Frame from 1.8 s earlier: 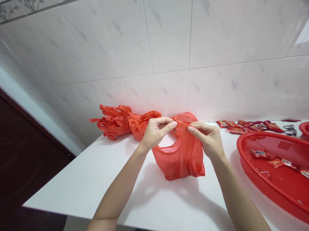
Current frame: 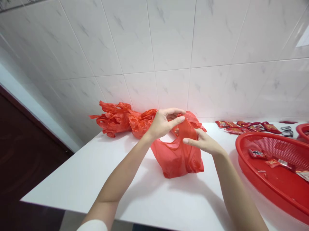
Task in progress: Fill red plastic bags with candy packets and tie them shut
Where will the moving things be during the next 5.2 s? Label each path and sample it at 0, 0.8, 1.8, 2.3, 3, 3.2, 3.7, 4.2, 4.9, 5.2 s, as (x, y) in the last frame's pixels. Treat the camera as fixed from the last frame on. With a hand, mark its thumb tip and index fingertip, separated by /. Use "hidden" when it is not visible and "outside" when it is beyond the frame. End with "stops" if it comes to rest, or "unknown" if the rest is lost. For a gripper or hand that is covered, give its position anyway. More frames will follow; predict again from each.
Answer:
red plastic bag: (179, 154) (175, 156) (171, 162) (175, 163) (176, 163) (175, 164) (170, 163) (170, 160) (171, 163) (168, 170)
left hand: (186, 118)/(186, 115) (148, 127)/(148, 128) (153, 126)/(152, 127) (177, 129)/(179, 131) (177, 133)/(171, 147) (175, 131)/(174, 147) (170, 128)/(170, 142) (163, 137)/(159, 144) (177, 123)/(174, 134) (167, 111)/(165, 127)
right hand: (182, 137)/(179, 138) (184, 126)/(182, 133) (175, 130)/(178, 140) (169, 143)/(175, 150) (180, 145)/(177, 145) (179, 143)/(178, 141) (172, 143)/(169, 144) (184, 155)/(186, 158) (163, 152)/(162, 140) (159, 153)/(158, 152)

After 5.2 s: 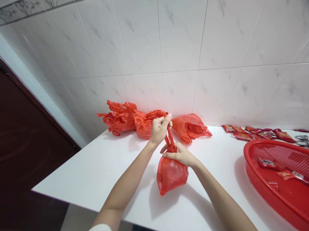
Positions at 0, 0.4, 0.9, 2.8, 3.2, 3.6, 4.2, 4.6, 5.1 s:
red plastic bag: (172, 173) (174, 172) (149, 170) (77, 168) stops
red plastic bag: hidden hidden hidden hidden (187, 134) (184, 140) (178, 149) (178, 148) (176, 156)
left hand: (172, 113)/(170, 128) (164, 135)/(164, 134) (137, 144)/(139, 149) unknown
right hand: (163, 155)/(161, 154) (163, 155)/(166, 160) (164, 169)/(161, 155) (194, 159)/(189, 155) (197, 159)/(198, 143) (196, 156)/(198, 143) (196, 155)/(196, 155) (205, 156)/(207, 149) (186, 160)/(187, 167)

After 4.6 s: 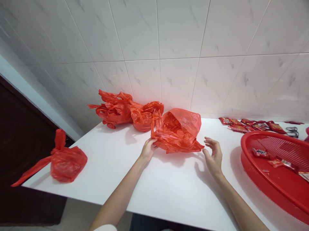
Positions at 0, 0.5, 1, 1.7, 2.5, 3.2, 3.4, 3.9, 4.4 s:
red plastic bag: (177, 141) (174, 148) (175, 149) (179, 150) (178, 150) (176, 150) (177, 150) (179, 151) (180, 155)
left hand: (158, 139)/(158, 138) (159, 145)/(161, 136) (187, 162)/(195, 158) (161, 159)/(172, 145) (157, 148)/(165, 152) (169, 151)/(173, 158) (167, 155)/(168, 152) (161, 159)/(166, 155) (172, 161)/(171, 160)
right hand: (204, 148)/(205, 142) (184, 152)/(184, 158) (186, 159)/(184, 159) (191, 150)/(187, 150) (199, 157)/(194, 153) (190, 155)/(187, 153) (191, 157)/(190, 154) (195, 149)/(190, 151) (189, 156)/(186, 156)

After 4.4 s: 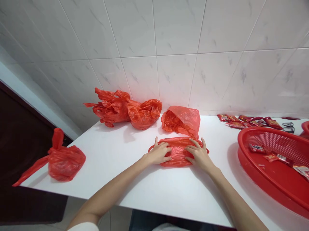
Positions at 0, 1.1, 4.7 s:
red plastic bag: (178, 152) (179, 149) (186, 149)
left hand: (170, 158)/(169, 157) (158, 151)/(163, 156) (160, 144)/(163, 143)
right hand: (187, 153)/(184, 152) (192, 153)/(191, 146) unknown

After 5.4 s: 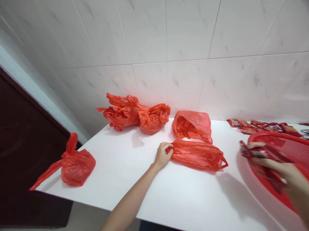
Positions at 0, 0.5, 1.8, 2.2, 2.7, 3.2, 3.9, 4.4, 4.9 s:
red plastic bag: (198, 156) (203, 161) (199, 154) (199, 155) (197, 155) (196, 155) (199, 156) (197, 153) (198, 150)
handful of candy packets: (263, 157) (201, 153) (197, 155) (199, 157) (206, 154) (204, 154) (203, 151) (193, 152) (195, 151)
left hand: (170, 150)/(173, 148) (177, 155)/(180, 151) (168, 150)/(175, 149) (184, 153)/(192, 155) (195, 163)/(197, 152) (193, 162)/(196, 153) (190, 152)/(192, 154) (172, 148)/(175, 144) (175, 136)/(177, 132)
right hand: (244, 156)/(244, 150) (197, 155)/(191, 150) (225, 156)/(225, 155) (226, 155)/(228, 156) (212, 143)/(209, 150) (207, 145)/(207, 147) (212, 145)/(209, 145) (216, 149)/(216, 148) (224, 149)/(224, 144)

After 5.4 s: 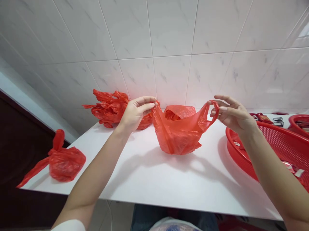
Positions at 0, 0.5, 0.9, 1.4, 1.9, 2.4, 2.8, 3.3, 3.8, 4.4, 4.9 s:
red plastic bag: (180, 133) (173, 135) (171, 138) (179, 136) (166, 138) (173, 133) (175, 131) (178, 135) (177, 132) (177, 138) (175, 138)
left hand: (157, 103)/(155, 100) (175, 110)/(172, 101) (174, 105)/(173, 98) (169, 108)/(167, 104) (168, 104)/(165, 102) (158, 106)/(157, 103) (146, 116)/(141, 105) (164, 130)/(163, 113) (165, 119)/(164, 117) (157, 116)/(154, 121) (157, 116)/(151, 124)
right hand: (217, 109)/(214, 100) (191, 111)/(186, 103) (179, 129)/(180, 106) (190, 127)/(189, 132) (179, 146)/(181, 147) (187, 117)/(186, 121) (193, 114)/(191, 117) (190, 117)/(197, 106) (196, 114)/(196, 115) (201, 114)/(200, 110) (186, 122)/(184, 122)

